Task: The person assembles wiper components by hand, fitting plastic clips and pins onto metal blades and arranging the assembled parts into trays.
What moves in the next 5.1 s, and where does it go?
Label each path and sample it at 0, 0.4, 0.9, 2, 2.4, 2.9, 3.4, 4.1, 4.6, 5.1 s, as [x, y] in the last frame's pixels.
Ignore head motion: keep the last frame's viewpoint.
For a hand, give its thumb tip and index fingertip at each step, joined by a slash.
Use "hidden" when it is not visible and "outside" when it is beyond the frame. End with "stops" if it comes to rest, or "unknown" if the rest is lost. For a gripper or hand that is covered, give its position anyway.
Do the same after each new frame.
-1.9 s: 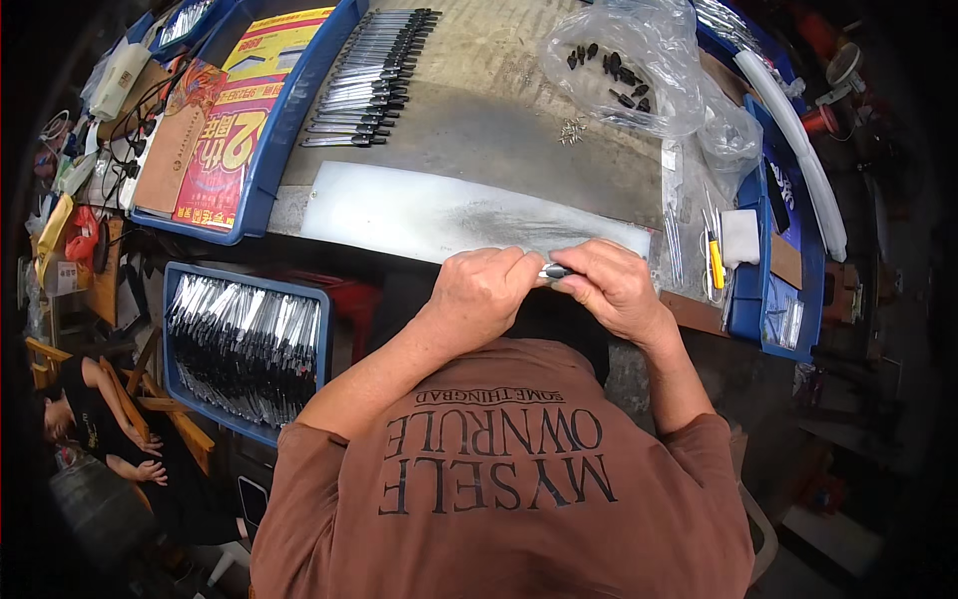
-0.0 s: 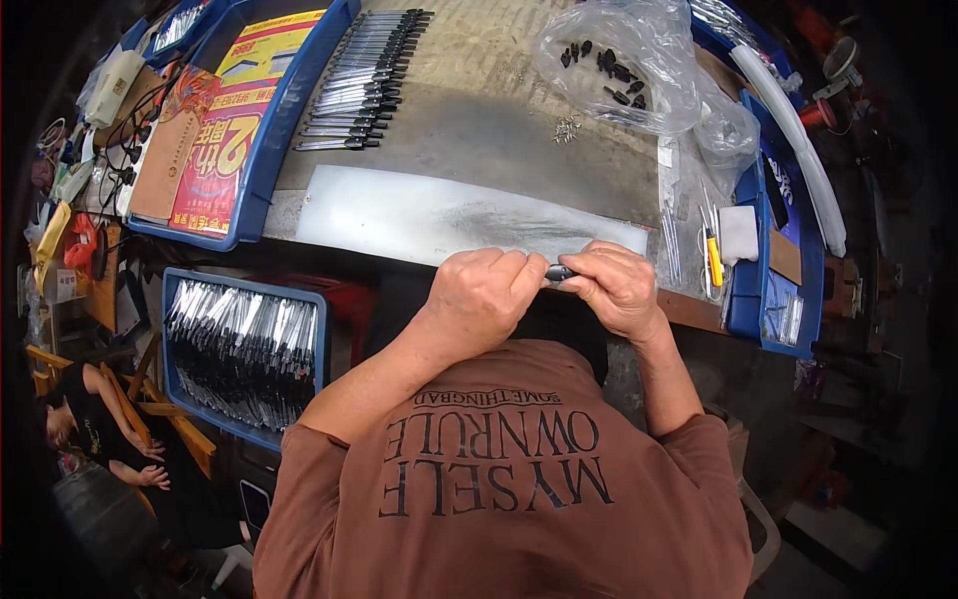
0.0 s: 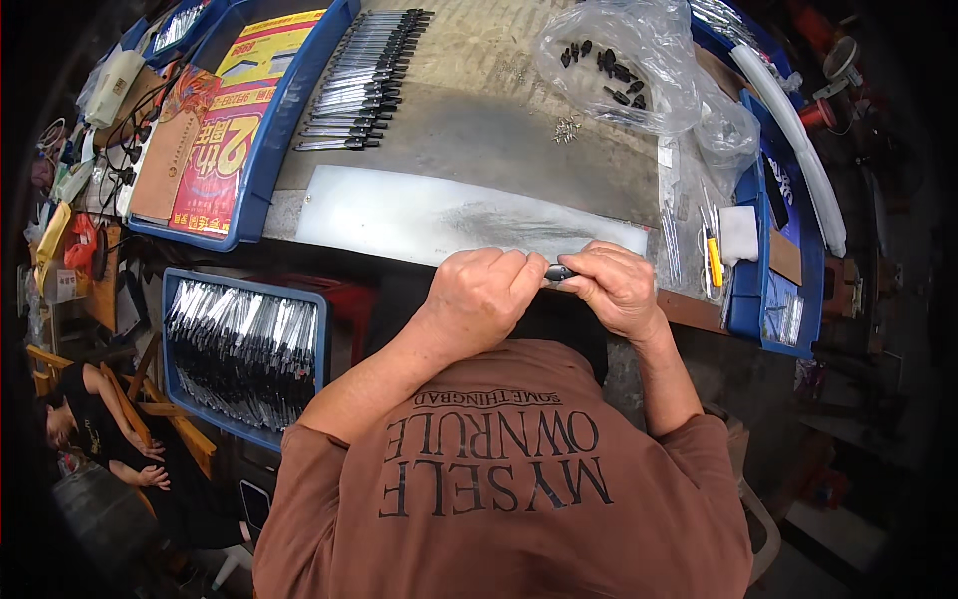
metal wiper blade with black clip: [545, 274] [537, 255] [521, 223] stops
left hand: [536, 277]/[532, 264] [532, 260]/[528, 246] [518, 232]/[511, 222] stops
right hand: [560, 285]/[566, 261] [577, 259]/[576, 233] [596, 152]/[595, 143] [589, 137]/[592, 141] [552, 212]/[551, 211] [550, 219]/[551, 215] [556, 223]/[554, 216] [570, 201]/[568, 195] [582, 135]/[586, 135] [585, 128]/[584, 134]

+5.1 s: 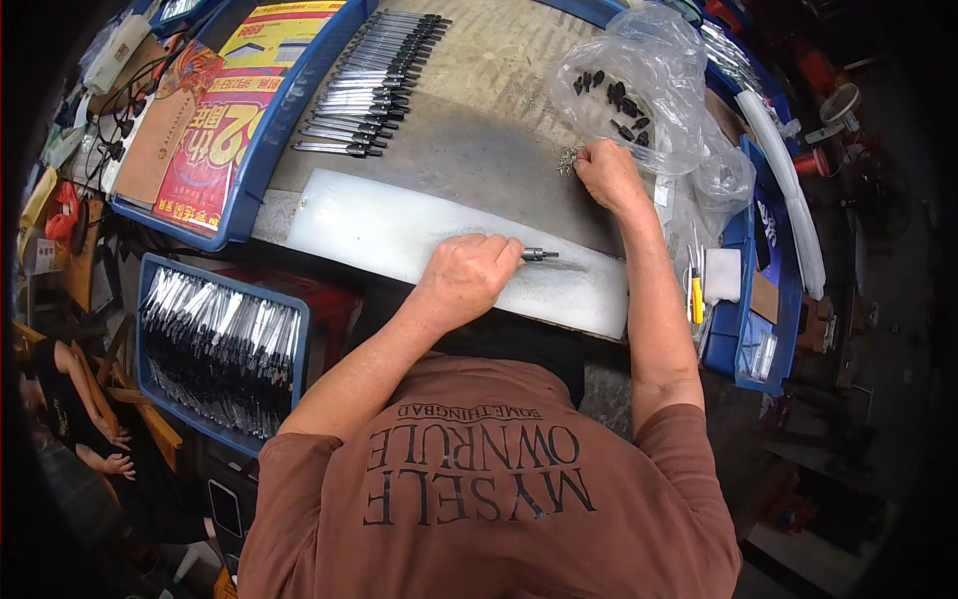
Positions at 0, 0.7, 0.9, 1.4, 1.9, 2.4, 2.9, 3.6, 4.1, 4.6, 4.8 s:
right hand: [586, 159]/[584, 163] [560, 234]/[557, 239] [558, 250]/[558, 248] [546, 253]/[552, 250] [554, 256]/[557, 251] [551, 257]/[556, 253] [546, 253]/[552, 252] [552, 259]/[554, 255] [550, 257]/[554, 254] [546, 254]/[559, 245] [549, 257]/[566, 245]

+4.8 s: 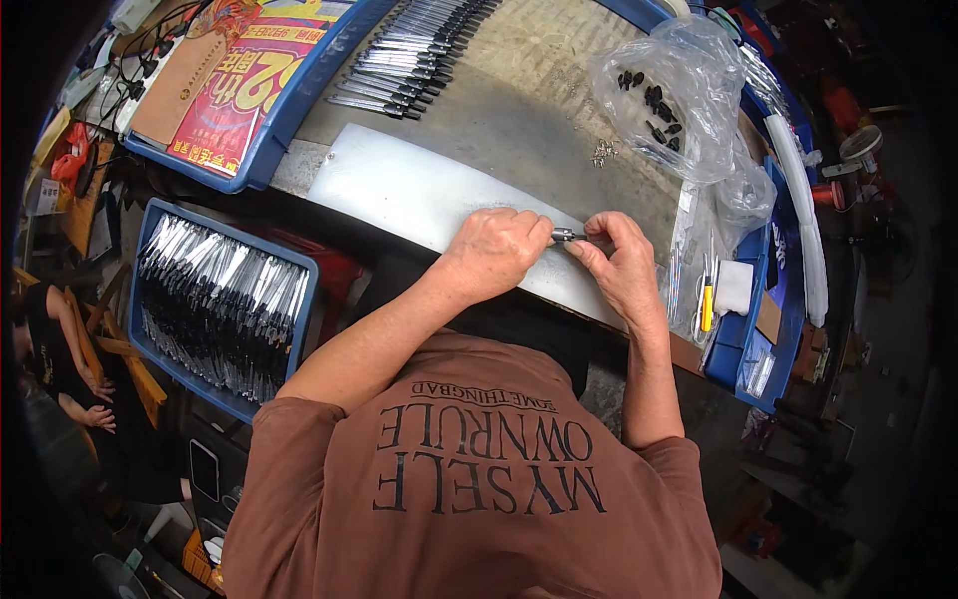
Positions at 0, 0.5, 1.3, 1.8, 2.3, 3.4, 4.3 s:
metal wiper blade with black clip: [552, 234] [550, 236] [467, 158] [388, 76] [397, 71] hidden hidden
thin metal blade strip with pointed end: hidden hidden hidden hidden hidden [265, 143] [501, 204]
left hand: [545, 241]/[538, 231] [542, 238]/[536, 232] [462, 168]/[470, 154] [397, 90]/[400, 76] [407, 88]/[410, 79] [268, 121]/[260, 119] [511, 191]/[510, 186]
right hand: [574, 243]/[591, 234] [562, 228]/[566, 228] [567, 244]/[567, 238] [560, 245]/[561, 241] [559, 246]/[562, 242] [563, 247]/[564, 244] [535, 257]/[534, 252]

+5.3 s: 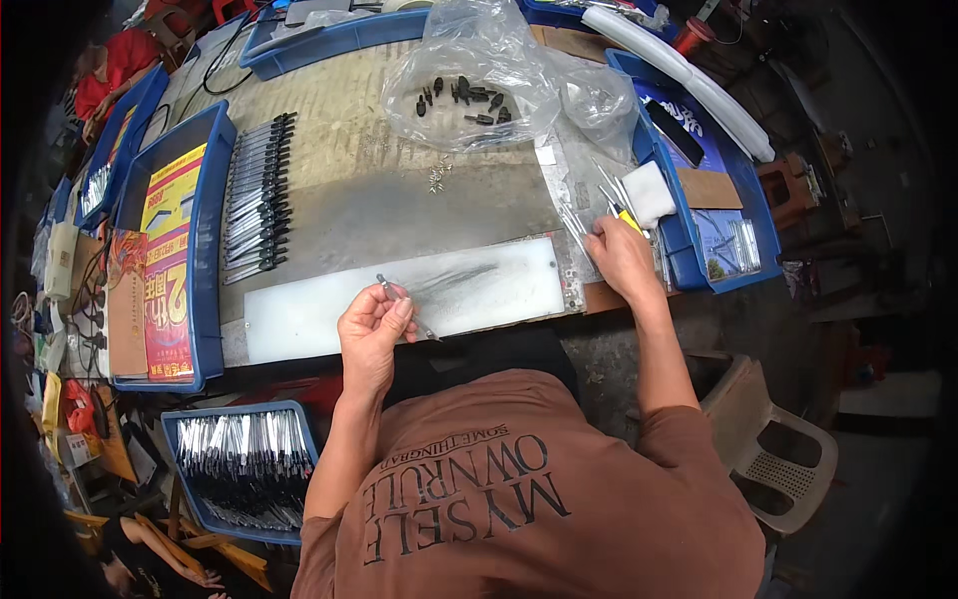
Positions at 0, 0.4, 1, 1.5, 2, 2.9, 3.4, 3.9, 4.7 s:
thin metal blade strip with pointed end: [404, 305] [409, 312] [445, 308] [446, 314] [450, 311] [454, 313] [449, 313] [460, 334] [424, 274]
thin metal blade strip: [579, 235] [579, 232] [512, 286] [464, 320] [457, 309] [459, 311] [456, 311] [464, 333] [428, 276]
left hand: [405, 299]/[403, 293] [410, 305]/[408, 299] [444, 297]/[444, 294] [443, 301]/[450, 296] [450, 301]/[459, 298] [451, 301]/[462, 301] [452, 305]/[459, 308] [470, 324]/[465, 333] [428, 278]/[420, 276]
right hand: [592, 232]/[599, 229] [587, 235]/[598, 238] [509, 287]/[517, 289] [463, 317]/[468, 321] unknown

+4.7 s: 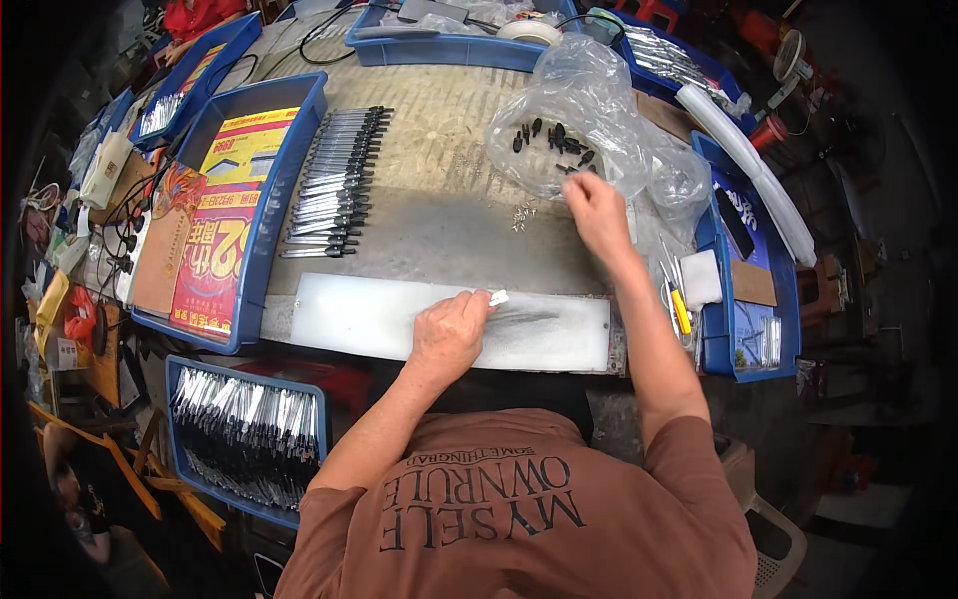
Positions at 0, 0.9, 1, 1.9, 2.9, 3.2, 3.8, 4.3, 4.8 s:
thin metal blade strip with pointed end: [488, 301] [499, 308] [501, 310] [507, 328] [511, 344] [513, 347] [505, 348] [509, 356] [511, 360]
thin metal blade strip: [491, 304] [502, 311] [504, 312] [509, 332] [513, 347] [513, 350] [506, 351] [509, 358] [511, 363]
black plastic clip: hidden [540, 281] [540, 288] [535, 322] [527, 341] [525, 344] [522, 344] [523, 354] [525, 358]
left hand: [490, 306]/[484, 302] [495, 312]/[489, 308] [496, 314]/[490, 310] [505, 337]/[498, 328] [510, 349]/[505, 338] [510, 353]/[505, 340] [502, 354]/[496, 343] [506, 358]/[498, 354] [508, 362]/[500, 356]
right hand: [564, 189]/[565, 189] [551, 263]/[551, 258] [549, 272]/[550, 268] [549, 303]/[550, 313] [538, 331]/[541, 331] [543, 336]/[543, 335] [523, 353]/[521, 331] [525, 366]/[521, 347] [526, 371]/[523, 350]

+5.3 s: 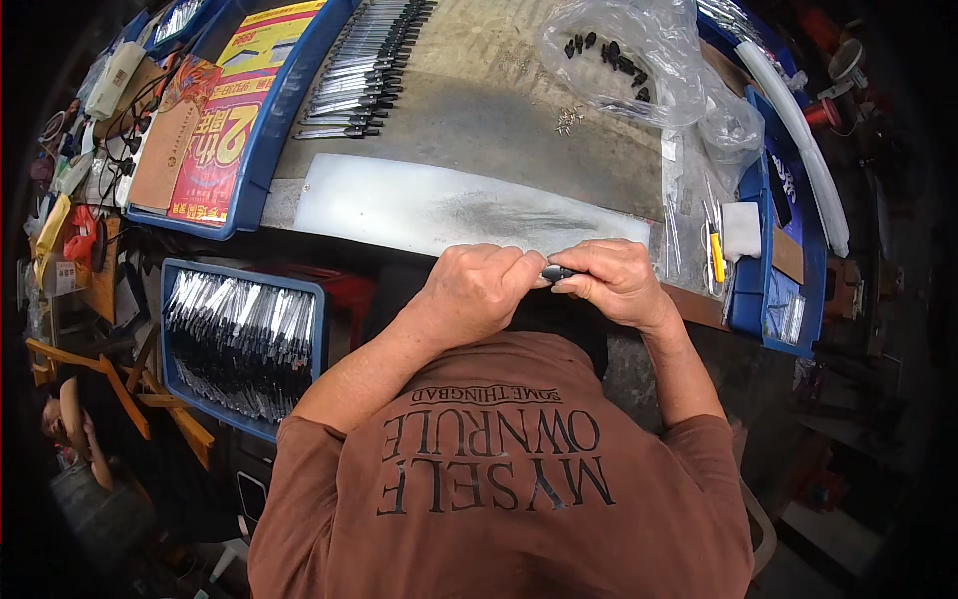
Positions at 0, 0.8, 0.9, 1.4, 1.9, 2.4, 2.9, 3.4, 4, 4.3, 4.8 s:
thin metal blade strip with pointed end: [540, 273] [541, 267] [540, 267] [540, 265] [539, 258] [536, 264] [538, 251] [530, 232] [522, 221] stops
thin metal blade strip: [540, 276] [541, 270] [540, 270] [540, 268] [539, 261] [536, 267] [538, 255] [530, 235] [524, 224] stops
black plastic clip: [557, 273] [557, 267] [557, 266] [556, 265] [555, 259] [551, 264] [554, 250] [544, 231] [536, 218] stops
left hand: [537, 277]/[528, 267] [538, 273]/[530, 263] [537, 272]/[528, 262] [534, 269]/[527, 258] [531, 258]/[529, 249] [530, 265]/[527, 254] [534, 255]/[526, 245] [528, 240]/[523, 225] [522, 227]/[514, 215] stops
right hand: [556, 290]/[555, 264] [555, 278]/[562, 257] [556, 277]/[563, 254] [558, 274]/[560, 252] [557, 267]/[558, 245] [552, 275]/[551, 251] [558, 261]/[556, 234] [590, 234]/[590, 205] [593, 123]/[592, 116] [586, 119]/[585, 112] [592, 118]/[594, 115]

